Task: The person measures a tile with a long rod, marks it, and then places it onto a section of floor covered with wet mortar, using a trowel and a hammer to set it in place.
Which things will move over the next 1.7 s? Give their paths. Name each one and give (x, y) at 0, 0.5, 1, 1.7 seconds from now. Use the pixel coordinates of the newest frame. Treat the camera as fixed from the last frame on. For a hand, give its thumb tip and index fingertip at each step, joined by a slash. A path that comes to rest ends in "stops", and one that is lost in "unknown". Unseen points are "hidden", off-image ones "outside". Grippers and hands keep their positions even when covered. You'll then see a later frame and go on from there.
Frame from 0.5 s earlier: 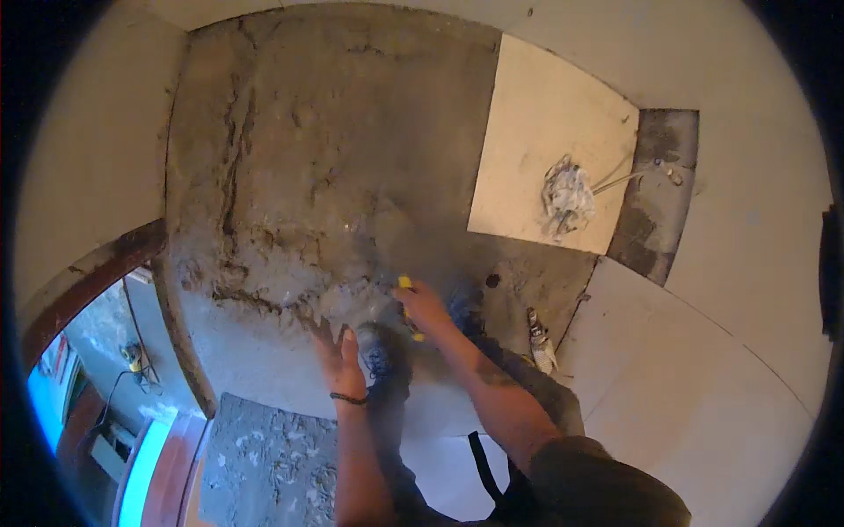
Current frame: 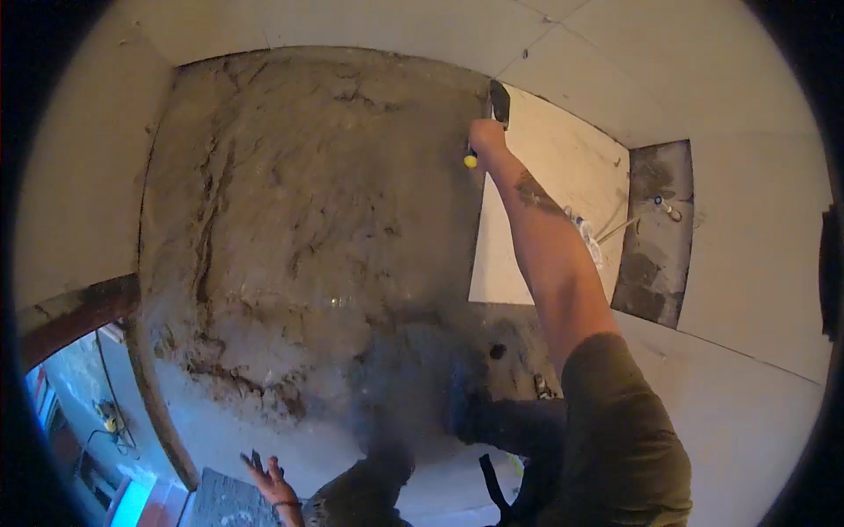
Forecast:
trowel with yellow and black handle: (492, 120) (513, 99) (475, 133) (456, 396)
left hand: (270, 457)/(242, 449) (283, 432)/(256, 432) (297, 498)/(273, 496) outside
right hand: (475, 154)/(478, 142) (483, 109)/(486, 107) (464, 151)/(468, 152) (456, 374)/(459, 372)

